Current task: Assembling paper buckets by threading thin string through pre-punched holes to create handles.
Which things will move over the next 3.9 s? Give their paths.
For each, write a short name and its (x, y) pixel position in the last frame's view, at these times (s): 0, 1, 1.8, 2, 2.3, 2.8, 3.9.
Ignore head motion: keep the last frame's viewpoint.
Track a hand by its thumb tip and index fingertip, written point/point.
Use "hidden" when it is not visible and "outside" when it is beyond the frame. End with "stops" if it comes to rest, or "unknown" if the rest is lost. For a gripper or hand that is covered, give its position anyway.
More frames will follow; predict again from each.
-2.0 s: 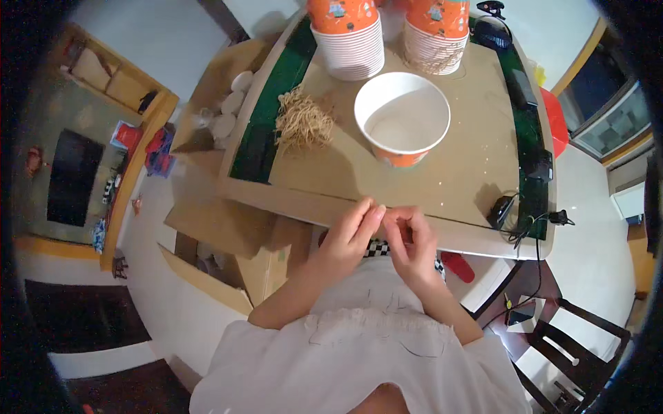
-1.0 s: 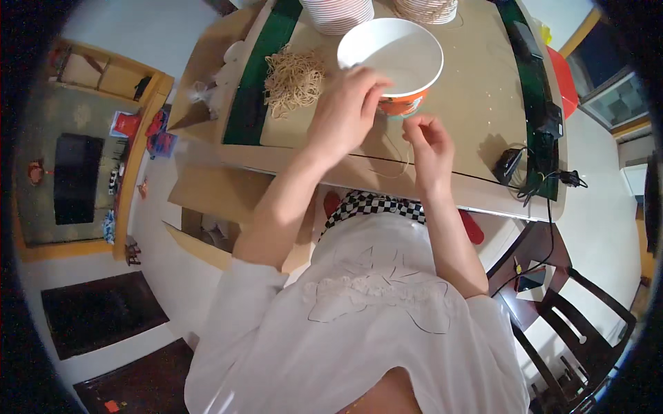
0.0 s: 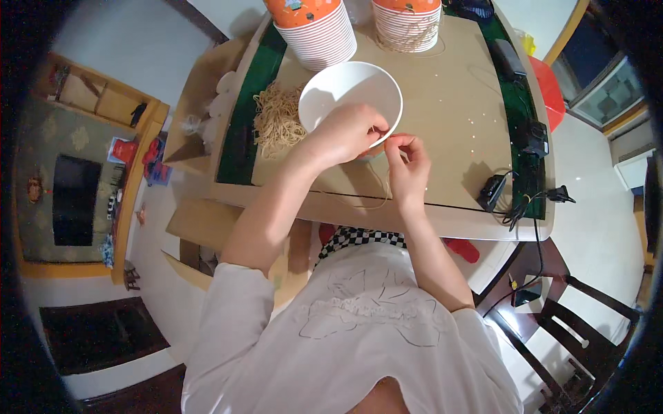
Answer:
orange paper bucket with white interior: (351, 101) (349, 107) (342, 118) (335, 120) (341, 114) (346, 105) (345, 108)
thin tan piece of string: (385, 193) (388, 144) (385, 153) (371, 141) (357, 176) (339, 179) (333, 184)
left hand: (377, 134)/(382, 134) (390, 168)/(377, 152) (386, 155)/(398, 161) (381, 179)/(379, 179) (358, 141)/(356, 149) (359, 137)/(360, 140) (375, 140)/(378, 135)
right hand: (389, 139)/(390, 141) (393, 125)/(394, 130) (394, 161)/(396, 163) (386, 139)/(386, 131) (380, 144)/(380, 136) (385, 125)/(384, 124) (384, 120)/(382, 123)

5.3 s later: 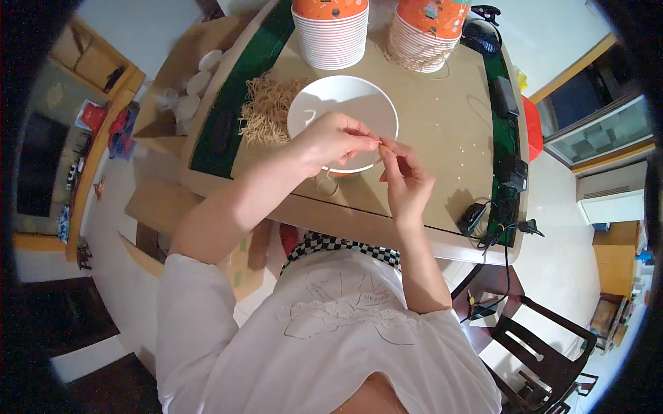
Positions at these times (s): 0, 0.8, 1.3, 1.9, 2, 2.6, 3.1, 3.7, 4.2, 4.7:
orange paper bucket with white interior: (344, 116) (346, 108) (344, 107) (348, 117) (349, 117) (346, 118) (349, 116) (345, 116) (349, 108) (394, 124)
thin tan piece of string: (329, 186) (328, 184) (332, 185) (335, 187) (335, 187) (344, 162) (352, 158) (367, 167) (349, 160) (357, 168)
left hand: (375, 143)/(376, 146) (372, 146)/(372, 145) (371, 136)/(372, 136) (368, 138)/(367, 125) (366, 140)/(366, 126) (362, 125)/(362, 122) (363, 126)/(356, 131) (367, 146)/(365, 146) (338, 120)/(349, 125) (350, 165)/(351, 164)
right hand: (382, 152)/(382, 142) (383, 149)/(384, 146) (375, 152)/(381, 144) (376, 149)/(379, 147) (376, 148)/(379, 147) (375, 148)/(377, 147) (374, 151)/(378, 149) (377, 149)/(379, 144) (380, 164)/(381, 157) (373, 170)/(379, 164)

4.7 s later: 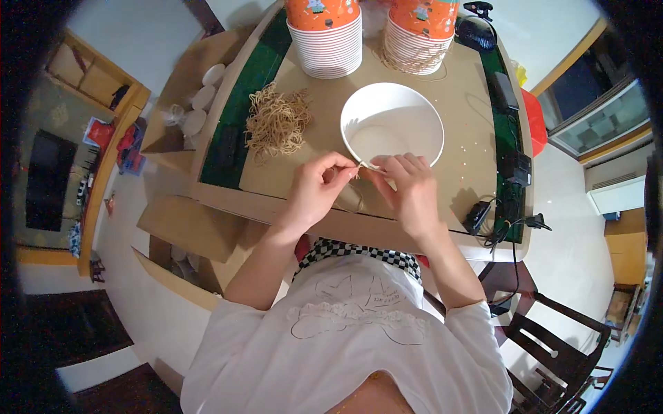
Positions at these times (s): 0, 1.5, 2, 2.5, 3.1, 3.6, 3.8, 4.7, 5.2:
orange paper bucket with white interior: (392, 128) (385, 126) (386, 124) (391, 125) (397, 125) (386, 122) (383, 125) (372, 139) (359, 141)
thin tan piece of string: (358, 174) (349, 162) (350, 163) (351, 164) (361, 152) (420, 231) (427, 223) (453, 188) (423, 196)
left hand: (352, 172)/(353, 171) (348, 165)/(347, 166) (351, 169)/(350, 170) (342, 154)/(348, 160) (356, 158)/(354, 147) (484, 178)/(486, 169) (419, 163)/(422, 150) (353, 196)/(366, 185) (408, 162)/(395, 149)
right hand: (374, 175)/(379, 169) (323, 385)/(290, 369) (378, 180)/(369, 162) (342, 340)/(315, 330) (366, 189)/(368, 183) (602, 215)/(589, 209) (602, 174)/(596, 163) (584, 175)/(575, 171) (474, 166)/(474, 163)

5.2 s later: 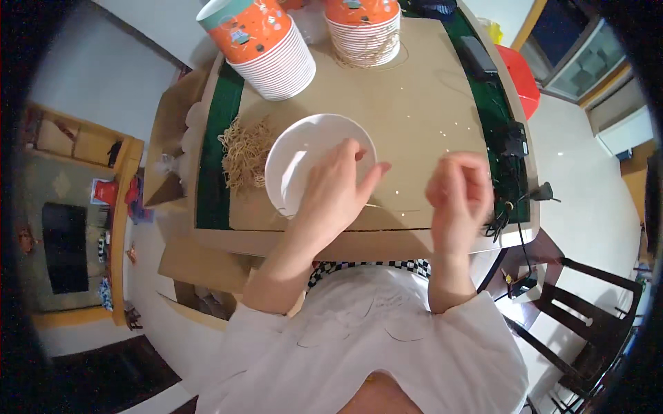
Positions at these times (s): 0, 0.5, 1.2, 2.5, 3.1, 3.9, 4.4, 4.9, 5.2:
orange paper bucket with white interior: (316, 164) (323, 158) (362, 184) (328, 154) (333, 150) (330, 155) (329, 161) (341, 167) (336, 164)
thin tan piece of string: (388, 211) (317, 189) (438, 174) (312, 186) (327, 189) (349, 185) (344, 198) (335, 175) (376, 218)
left hand: (373, 171)/(357, 161) (333, 189)/(336, 170) (279, 187)/(277, 170) (326, 188)/(335, 164) (336, 188)/(336, 174) (353, 194)/(355, 177) (347, 198)/(344, 182) (374, 230)/(381, 212) (371, 213)/(364, 212)

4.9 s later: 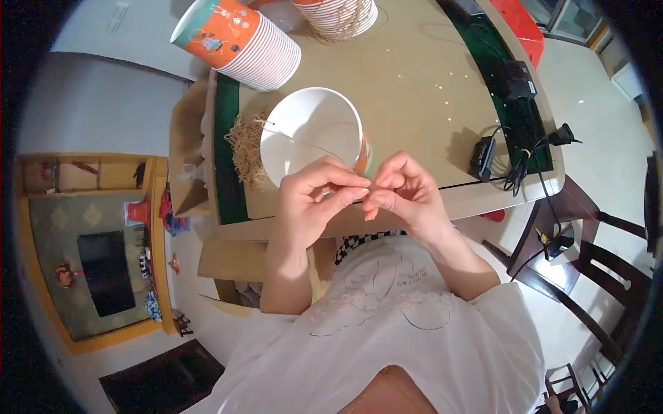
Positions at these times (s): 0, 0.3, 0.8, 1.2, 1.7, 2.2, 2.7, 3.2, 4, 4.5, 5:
orange paper bucket with white interior: (315, 139) (312, 137) (311, 133) (311, 131) (303, 139) (304, 144) (308, 148) (308, 143) (306, 140) (300, 144) (299, 140)
thin tan piece of string: (311, 147) (366, 184) (302, 143) (306, 146) (352, 173) (283, 162) (352, 178) (350, 159) (280, 158) (277, 161) (345, 156)
left hand: (362, 195)/(365, 176) (359, 179)/(351, 180) (335, 158)/(343, 145) (346, 163)/(351, 151) (338, 153)/(337, 150) (357, 180)/(341, 164) (340, 197)/(331, 189) (335, 145)/(332, 145) (349, 171)/(342, 166) (345, 156)/(351, 154) (341, 157)/(342, 155)
right hand: (377, 196)/(380, 182) (366, 191)/(369, 182) (363, 168)/(365, 165) (359, 168)/(362, 164) (358, 144)/(355, 134) (357, 145)/(356, 143) (357, 147)/(352, 143) (357, 151)/(354, 148) (360, 154)/(356, 148) (359, 166)/(353, 153) (357, 159)/(352, 148)

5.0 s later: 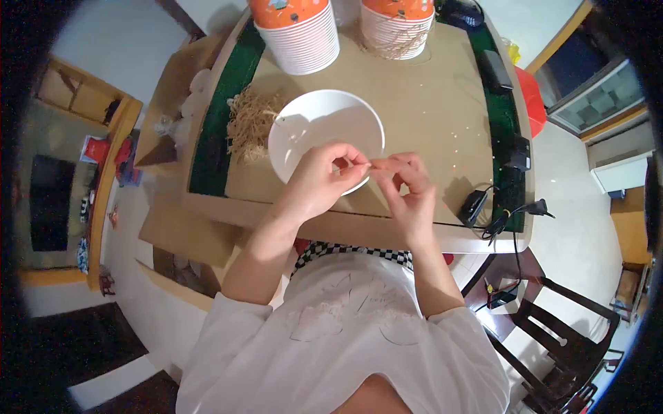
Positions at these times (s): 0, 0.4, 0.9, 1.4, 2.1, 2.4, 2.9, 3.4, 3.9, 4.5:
orange paper bucket with white interior: (326, 137) (326, 139) (324, 135) (327, 136) (333, 133) (337, 134) (339, 131) (337, 131) (331, 132) (319, 129)
thin tan piece of string: (367, 169) (363, 168) (336, 161) (337, 167) (340, 165) (342, 162) (342, 160) (361, 156) (362, 159) (300, 140)
left hand: (363, 168)/(363, 166) (359, 167)/(364, 161) (353, 158)/(354, 156) (357, 162)/(354, 158) (361, 158)/(361, 157) (362, 158)/(360, 158) (361, 155)/(358, 154) (358, 146)/(352, 146) (359, 158)/(353, 156) (378, 154)/(375, 155)
right hand: (377, 175)/(377, 163) (371, 173)/(374, 168) (368, 174)/(373, 152) (367, 172)/(372, 148) (374, 173)/(381, 166) (371, 169)/(375, 162) (369, 169)/(371, 165) (373, 170)/(373, 167) (379, 164)/(380, 159) (404, 176)/(407, 163)

